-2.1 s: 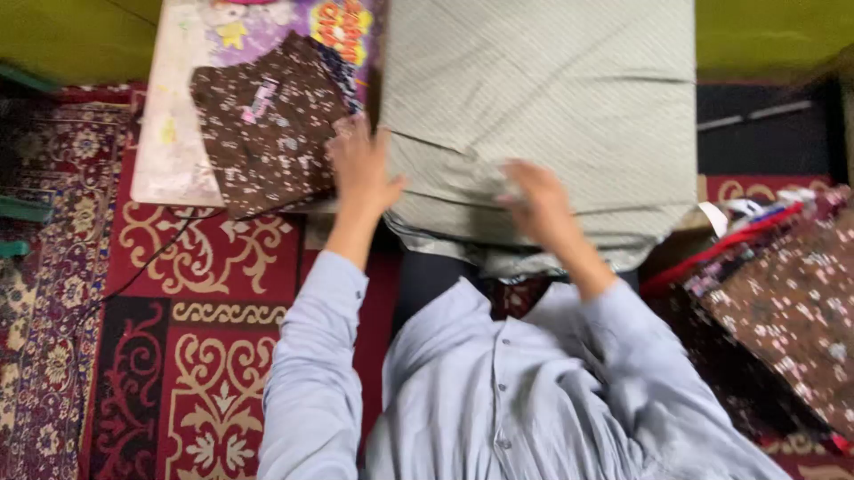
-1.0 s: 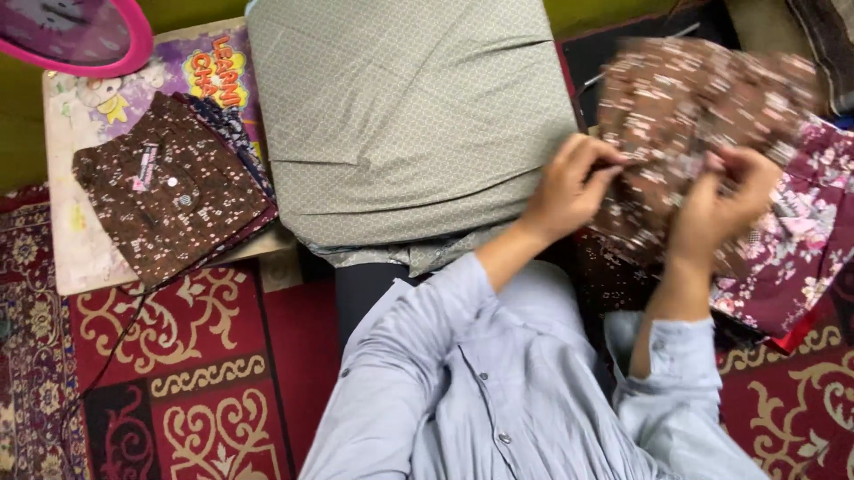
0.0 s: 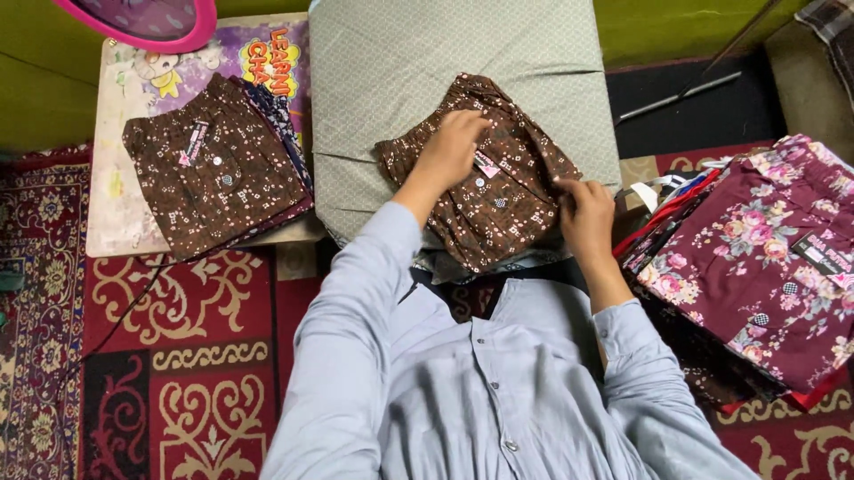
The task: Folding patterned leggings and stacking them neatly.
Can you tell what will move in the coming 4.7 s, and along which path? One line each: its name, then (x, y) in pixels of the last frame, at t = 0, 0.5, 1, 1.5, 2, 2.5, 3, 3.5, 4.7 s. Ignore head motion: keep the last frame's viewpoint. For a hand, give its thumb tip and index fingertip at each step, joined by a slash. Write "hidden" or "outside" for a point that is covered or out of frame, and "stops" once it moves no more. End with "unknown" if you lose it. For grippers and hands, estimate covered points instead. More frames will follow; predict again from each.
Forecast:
brown floral leggings: (487, 173) (485, 185) (422, 163) (423, 187) (413, 187) (396, 190) (396, 192) (440, 186) (446, 148)
left hand: (470, 149)/(487, 128) (428, 162)/(417, 135) (329, 173)/(311, 160) (337, 220)/(323, 215) (293, 212)/(291, 213) (301, 219)/(300, 221) (298, 217)/(294, 219) (312, 156)/(303, 152) (365, 224)/(354, 211)
right hand: (562, 202)/(558, 185) (564, 203)/(590, 159) (570, 97)/(583, 65) (531, 168)/(539, 164) (531, 168)/(540, 145) (475, 176)/(482, 165) (479, 192)/(489, 161) (554, 154)/(551, 131) (583, 211)/(576, 172)

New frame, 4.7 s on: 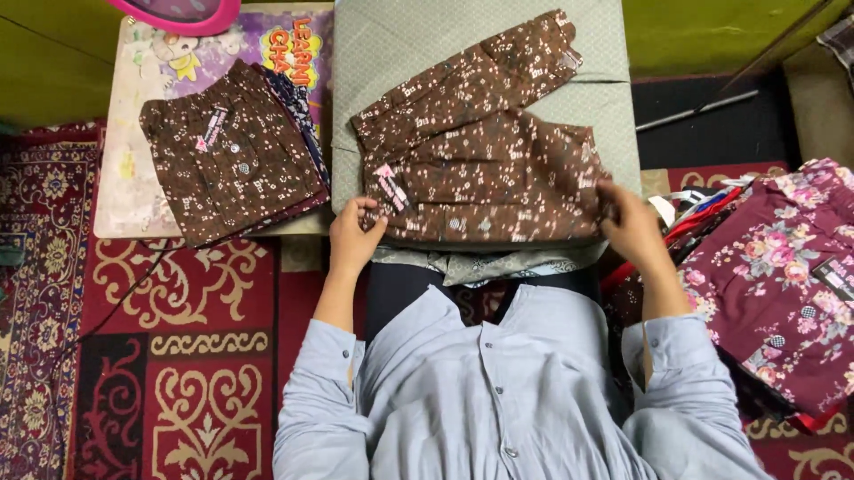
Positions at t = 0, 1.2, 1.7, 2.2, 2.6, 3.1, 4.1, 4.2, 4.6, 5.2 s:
brown floral leggings: (474, 149) (484, 148) (484, 144) (476, 139) (474, 145) (476, 144) (455, 192) (456, 196) stops
left hand: (384, 220)/(374, 205) (453, 221)/(428, 166) (451, 228)/(428, 154) (466, 220)/(447, 156) (462, 234)/(431, 170) (460, 235)/(432, 169) (378, 257)/(396, 249) (397, 234)/(410, 221) (436, 186)/(417, 156) (433, 190)/(417, 153)
right hand: (604, 223)/(600, 183) (607, 123)/(610, 129) (600, 112)/(610, 113) (463, 209)/(461, 173) (556, 208)/(585, 171) (506, 169)/(532, 129) (584, 176)/(579, 171) (592, 160)/(589, 149) (534, 132)/(542, 111) (549, 127)/(562, 132)

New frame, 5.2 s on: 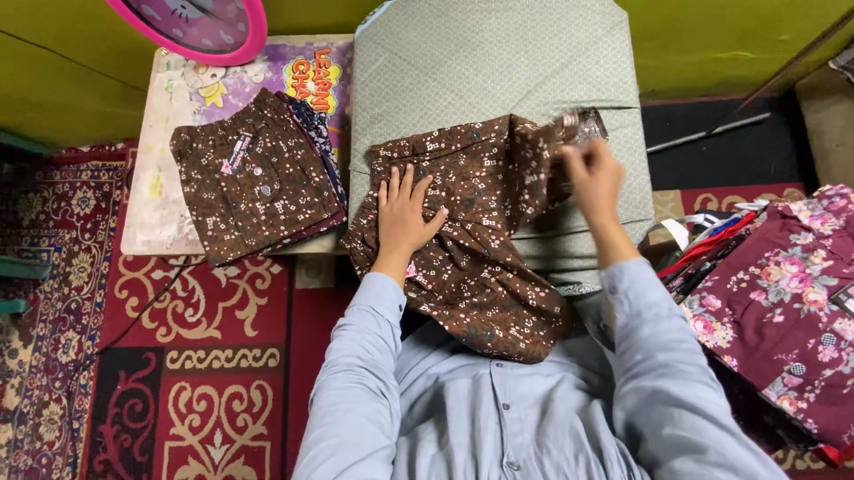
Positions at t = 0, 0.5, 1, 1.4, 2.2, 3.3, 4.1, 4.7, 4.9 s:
brown floral leggings: (464, 224) (473, 222) (479, 223) (478, 223) (478, 225) (478, 217) (476, 225) (471, 258) (464, 210)
left hand: (445, 213)/(429, 177) (444, 218)/(433, 173) (441, 184)/(427, 150) (414, 172)/(409, 154) (411, 177)/(398, 169) (463, 194)/(443, 146) (461, 194)/(435, 140) (381, 199)/(385, 183) (351, 136)/(354, 118)
right hand: (561, 151)/(574, 156) (581, 182)/(593, 163) (544, 154)/(548, 142) (600, 131)/(604, 128) (649, 152)/(664, 119) (535, 169)/(564, 137) (552, 111)/(549, 105) (540, 278)/(541, 258) (577, 183)/(578, 164)

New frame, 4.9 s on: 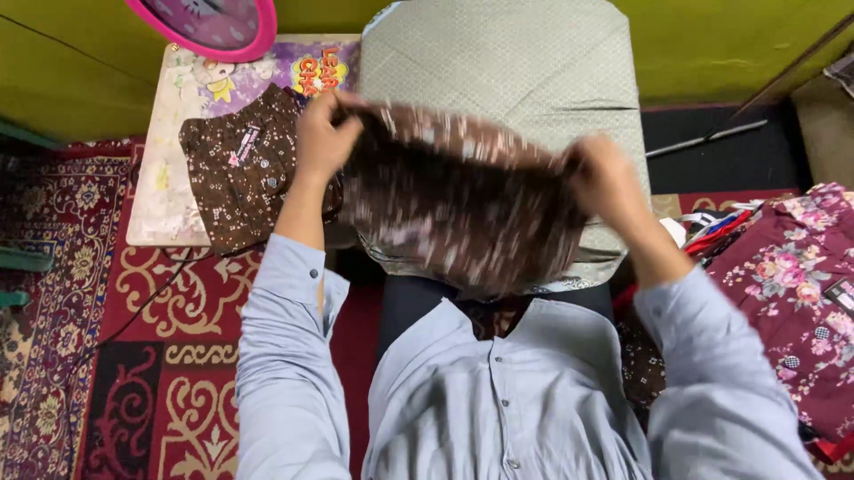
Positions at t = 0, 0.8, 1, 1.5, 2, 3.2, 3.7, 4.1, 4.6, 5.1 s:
brown floral leggings: (464, 197) (480, 132) (476, 146) (480, 154) (473, 152) (476, 151) (477, 150) (475, 156) (478, 150) (475, 231)
left hand: (356, 121)/(359, 104) (412, 217)/(420, 209) (402, 236)/(404, 228) (471, 231)/(455, 185) (471, 231)/(453, 184) (470, 228)/(454, 182) (471, 228)/(454, 181) (472, 241)/(453, 188) (458, 247)/(466, 235) (414, 252)/(422, 236)
right hand: (575, 175)/(575, 156) (623, 212)/(616, 205) (614, 240)/(612, 229) (470, 245)/(477, 205) (508, 214)/(540, 175) (608, 137)/(618, 131) (480, 198)/(488, 159) (549, 229)/(575, 186) (603, 246)/(593, 230) (591, 197)/(598, 185)

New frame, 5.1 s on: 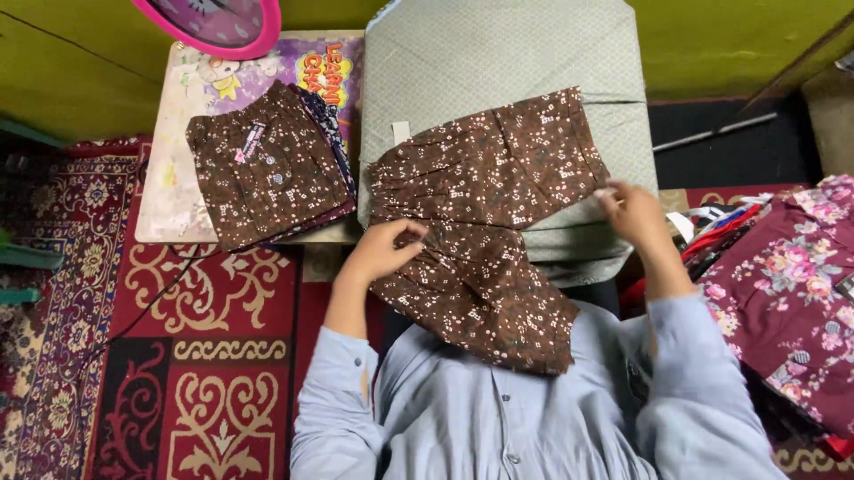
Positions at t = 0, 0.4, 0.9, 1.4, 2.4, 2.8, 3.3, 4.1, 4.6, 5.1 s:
brown floral leggings: (480, 229) (483, 228) (479, 231) (484, 226) (482, 252) (479, 274) (482, 305) (534, 88) (489, 157) (490, 176)
left hand: (419, 250)/(427, 234) (462, 216)/(448, 174) (468, 208)/(448, 158) (478, 201)/(449, 151) (409, 186)/(401, 154) (394, 204)/(394, 195) (383, 269)/(386, 256) (407, 153)/(412, 137) (435, 251)/(431, 244) (472, 252)/(461, 207)
right hand: (596, 195)/(604, 184) (607, 168)/(623, 165) (475, 201)/(479, 165) (535, 142)/(566, 110) (522, 249)/(552, 227) (512, 277)/(542, 246) (526, 291)/(530, 273) (648, 114)/(664, 110) (624, 239)/(623, 221) (547, 230)/(559, 198)

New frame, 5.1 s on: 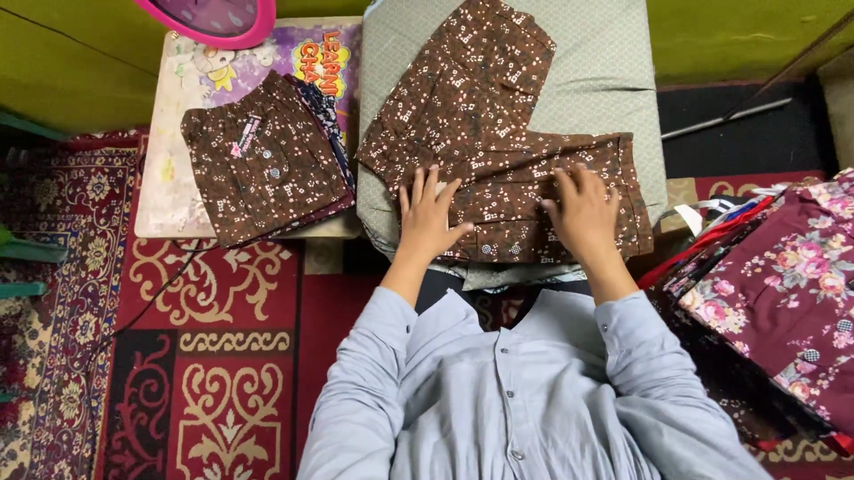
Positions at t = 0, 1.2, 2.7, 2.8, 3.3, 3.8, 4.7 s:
brown floral leggings: (487, 149) (483, 149) (490, 141) (483, 139) (488, 230) (484, 231) (484, 238)
left hand: (469, 227)/(457, 181) (468, 247)/(454, 183) (447, 250)/(469, 215) (448, 243)/(465, 217) (378, 249)/(410, 238) (466, 207)/(445, 158) (468, 198)/(445, 152)
right hand: (546, 204)/(558, 171) (644, 211)/(637, 204) (570, 150)/(583, 127) (577, 150)/(586, 135) (622, 242)/(603, 235) (482, 207)/(495, 159) (555, 114)/(543, 103)

